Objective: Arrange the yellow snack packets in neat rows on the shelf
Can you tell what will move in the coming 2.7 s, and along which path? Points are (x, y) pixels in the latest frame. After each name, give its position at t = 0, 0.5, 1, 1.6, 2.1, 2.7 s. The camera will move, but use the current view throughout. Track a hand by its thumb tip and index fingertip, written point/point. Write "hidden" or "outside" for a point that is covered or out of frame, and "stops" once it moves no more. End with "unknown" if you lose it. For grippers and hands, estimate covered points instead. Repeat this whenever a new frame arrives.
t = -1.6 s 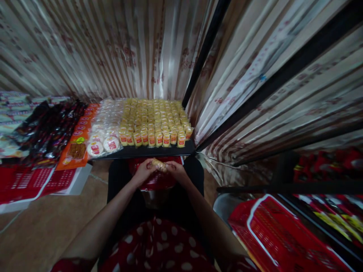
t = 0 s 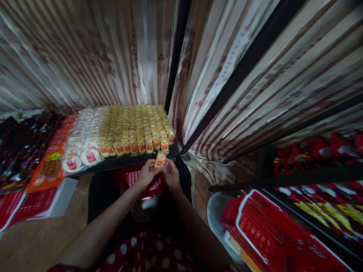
yellow snack packet with red label: (160, 159) (168, 151) (174, 139) (174, 138) (173, 142) (171, 141)
left hand: (161, 168)/(159, 163) (168, 153)/(168, 143) (175, 140)/(174, 135) (174, 141)/(172, 136) (163, 156)/(168, 152) (165, 157)/(167, 149)
right hand: (160, 165)/(163, 160) (171, 156)/(171, 148) (174, 157)/(178, 147) (172, 152)/(176, 142) (172, 151)/(177, 143) (171, 148)/(175, 141)

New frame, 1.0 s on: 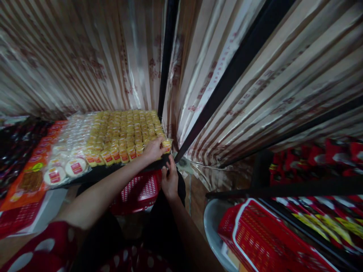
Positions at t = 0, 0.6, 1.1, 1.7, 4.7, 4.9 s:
left hand: (166, 148)/(166, 143) (166, 149)/(164, 143) (154, 165)/(159, 161) (156, 166)/(159, 157) (163, 165)/(168, 153) (165, 165)/(169, 155)
right hand: (165, 167)/(169, 156) (163, 161)/(168, 150) (164, 159)/(169, 151) (162, 156)/(167, 148) unknown

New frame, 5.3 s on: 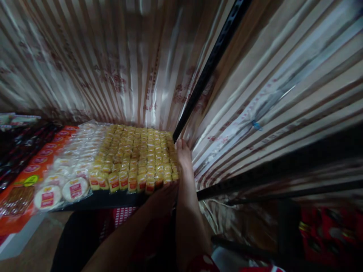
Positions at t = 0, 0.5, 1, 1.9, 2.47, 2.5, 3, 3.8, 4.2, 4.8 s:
left hand: (175, 203)/(181, 191) (174, 203)/(179, 192) (175, 203)/(182, 191) (152, 191)/(162, 185) (177, 162)/(170, 152) (177, 162)/(170, 153) (174, 158)/(167, 147) (159, 157)/(152, 147) (158, 149)/(151, 140) (156, 144)/(149, 134)
right hand: (179, 140)/(179, 140) (181, 170)/(183, 164) (184, 180)/(187, 172) (162, 180)/(186, 172) (159, 180)/(183, 173) stops

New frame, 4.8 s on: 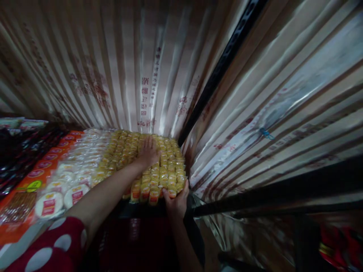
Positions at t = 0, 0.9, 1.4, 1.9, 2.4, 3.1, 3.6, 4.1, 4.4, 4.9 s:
left hand: (160, 151)/(153, 141) (147, 221)/(156, 203) (142, 222)/(152, 202) (143, 221)/(152, 202) (143, 221)/(152, 202) (139, 220)/(148, 204) (141, 213)/(144, 197) (141, 216)/(146, 200) (144, 219)/(152, 206) (144, 216)/(153, 204)
right hand: (164, 189)/(187, 181) (162, 188)/(186, 180) (162, 190)/(187, 181) (165, 191)/(190, 184) (158, 205)/(183, 194) (155, 193)/(182, 192) (154, 193)/(182, 191) (156, 194)/(182, 191) (168, 198)/(183, 191) (181, 189)/(191, 184)

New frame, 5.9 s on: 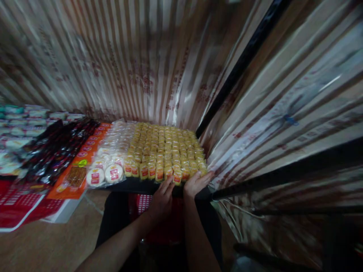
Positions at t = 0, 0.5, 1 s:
left hand: (169, 193)/(175, 183) (94, 144)/(97, 136) (95, 123)/(105, 122)

